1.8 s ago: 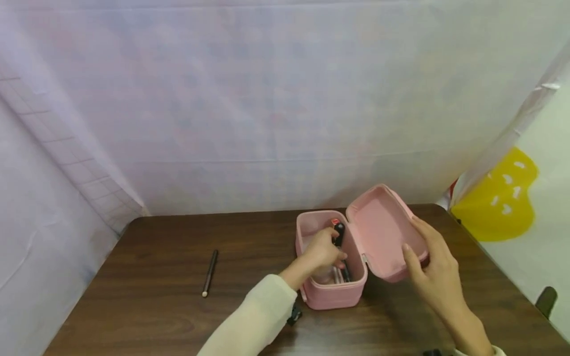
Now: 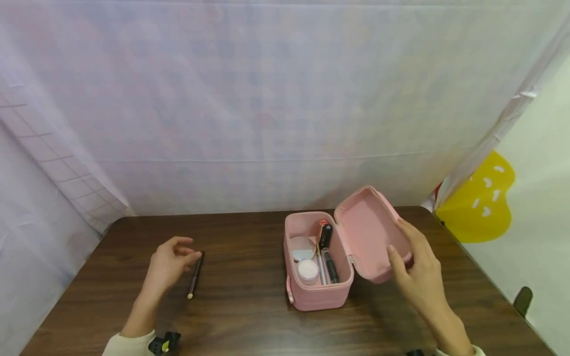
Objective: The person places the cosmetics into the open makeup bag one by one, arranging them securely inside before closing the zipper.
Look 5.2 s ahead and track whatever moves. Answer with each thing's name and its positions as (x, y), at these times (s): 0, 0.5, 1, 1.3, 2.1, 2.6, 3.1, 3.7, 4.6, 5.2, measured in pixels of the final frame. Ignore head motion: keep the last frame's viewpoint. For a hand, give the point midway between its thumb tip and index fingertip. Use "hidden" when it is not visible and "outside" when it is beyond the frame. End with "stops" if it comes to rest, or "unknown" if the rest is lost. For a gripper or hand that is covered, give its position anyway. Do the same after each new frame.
thin dark makeup brush with pale tip: (196, 275) (196, 275) (196, 275) (197, 275) (198, 274) (197, 273) (195, 273) (196, 270) (213, 259) (239, 248)
left hand: (207, 245) (207, 251) (211, 253) (211, 256) (212, 260) (211, 263) (210, 264) (210, 256) (225, 246) (251, 234)

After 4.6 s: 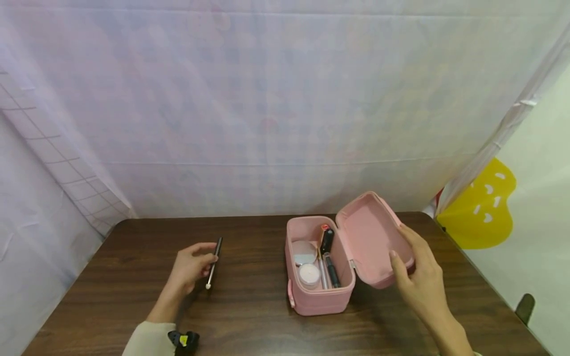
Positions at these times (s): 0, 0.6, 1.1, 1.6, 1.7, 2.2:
thin dark makeup brush with pale tip: (215, 262) (241, 251) (259, 244) (276, 242) (281, 242) hidden
left hand: (227, 249) (253, 238) (270, 232) (286, 229) (290, 229) unknown

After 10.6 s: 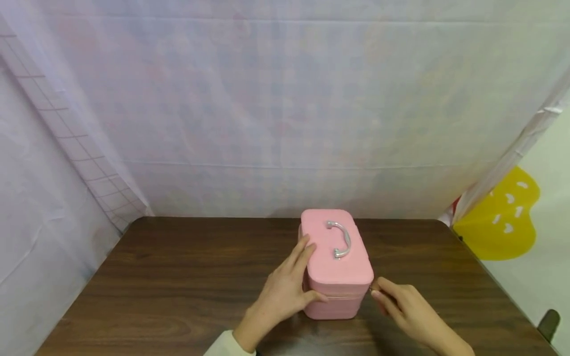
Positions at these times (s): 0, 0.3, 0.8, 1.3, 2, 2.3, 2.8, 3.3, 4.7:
left hand: (328, 268) (330, 268) (335, 269) (343, 269) (334, 261) (333, 258) (335, 260) (337, 260) (348, 264)

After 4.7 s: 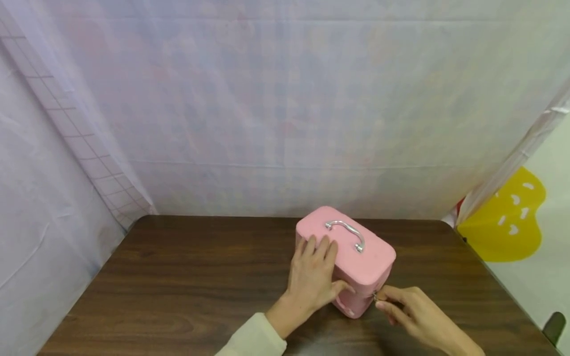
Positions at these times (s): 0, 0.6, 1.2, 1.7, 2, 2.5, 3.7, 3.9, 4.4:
left hand: (349, 264) (343, 258) (331, 249) (332, 252) (333, 253) (335, 254) (343, 262) (339, 259) unknown
right hand: (386, 306) (383, 307) (383, 309) (384, 306) (387, 302) (387, 302) (373, 297) (373, 297) unknown

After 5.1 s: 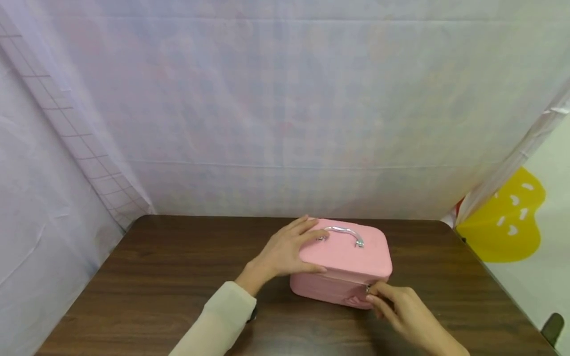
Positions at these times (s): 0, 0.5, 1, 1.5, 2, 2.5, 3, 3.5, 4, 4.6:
left hand: (333, 249) (338, 251) (340, 252) (344, 254) (348, 256) (349, 260) (330, 264) (336, 269) (344, 271) (348, 269)

